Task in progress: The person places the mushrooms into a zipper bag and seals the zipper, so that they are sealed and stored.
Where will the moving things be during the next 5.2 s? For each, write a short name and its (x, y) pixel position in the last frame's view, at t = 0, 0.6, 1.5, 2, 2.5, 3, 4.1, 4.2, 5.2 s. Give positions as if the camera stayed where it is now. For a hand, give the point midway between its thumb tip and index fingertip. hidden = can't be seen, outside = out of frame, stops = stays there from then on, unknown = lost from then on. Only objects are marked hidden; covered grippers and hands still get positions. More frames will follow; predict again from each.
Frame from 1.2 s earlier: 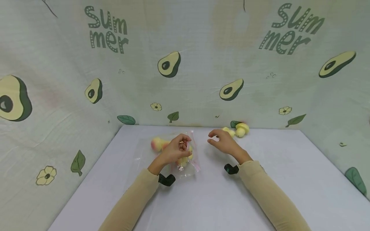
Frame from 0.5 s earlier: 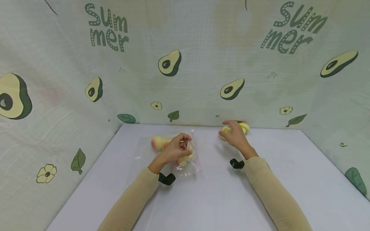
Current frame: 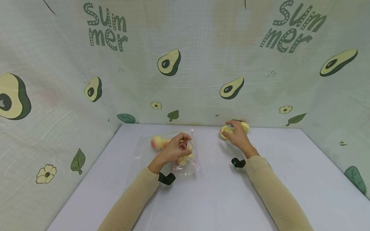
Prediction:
yellow toy mushroom with pink tip: (227, 132) (227, 132) (227, 133) (226, 133) (222, 132) (218, 134) (206, 139) (206, 140) (201, 150)
right hand: (227, 128) (230, 131) (230, 133) (230, 133) (226, 133) (222, 134) (210, 138) (210, 139) (205, 149)

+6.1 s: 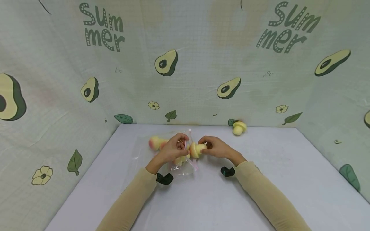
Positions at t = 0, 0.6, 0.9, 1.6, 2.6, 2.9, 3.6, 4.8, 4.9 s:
yellow toy mushroom with pink tip: (197, 150) (194, 153) (194, 153) (191, 155) (187, 157) (186, 159) (185, 160) stops
right hand: (201, 150) (198, 154) (198, 154) (198, 154) (196, 155) (196, 155) (195, 157) (205, 145) (207, 143)

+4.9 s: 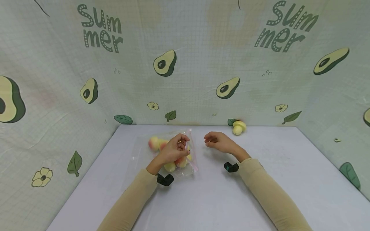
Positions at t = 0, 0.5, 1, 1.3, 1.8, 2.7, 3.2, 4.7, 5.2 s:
yellow toy mushroom with pink tip: (239, 127) (239, 127) (239, 127) (239, 127) (239, 127) (238, 126) (239, 128) (231, 136) (225, 141)
right hand: (207, 143) (215, 138) (221, 135) (221, 135) (220, 134) (236, 127) (240, 129) (231, 136) (227, 140)

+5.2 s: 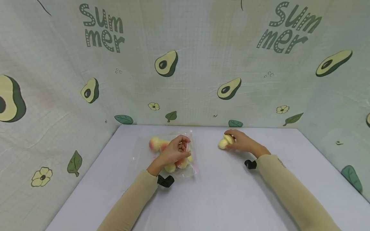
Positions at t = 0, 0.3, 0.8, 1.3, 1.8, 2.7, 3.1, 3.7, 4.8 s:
yellow toy mushroom with pink tip: (226, 142) (223, 143) (215, 146) (206, 148) (200, 150) (198, 151) (197, 152) (195, 152) (193, 154)
right hand: (228, 141) (225, 143) (216, 145) (206, 148) (200, 151) (198, 152) (196, 152) stops

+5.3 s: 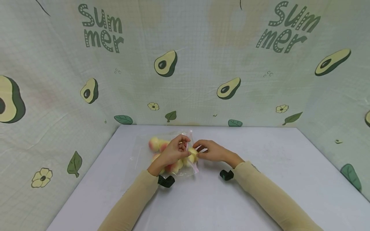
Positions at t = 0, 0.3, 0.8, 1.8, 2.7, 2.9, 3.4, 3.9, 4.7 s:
yellow toy mushroom with pink tip: (191, 156) (190, 157) (189, 159) (184, 162) stops
right hand: (195, 154) (195, 155) (194, 156) (193, 159) (196, 158) (197, 157) (200, 153) (203, 150) (202, 146)

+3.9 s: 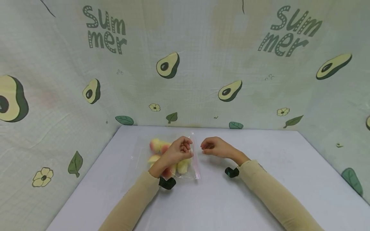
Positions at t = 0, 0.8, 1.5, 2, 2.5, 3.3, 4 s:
left hand: (193, 151) (192, 147) (188, 137) (189, 132) stops
right hand: (204, 151) (204, 148) (201, 139) (198, 134) (194, 136) stops

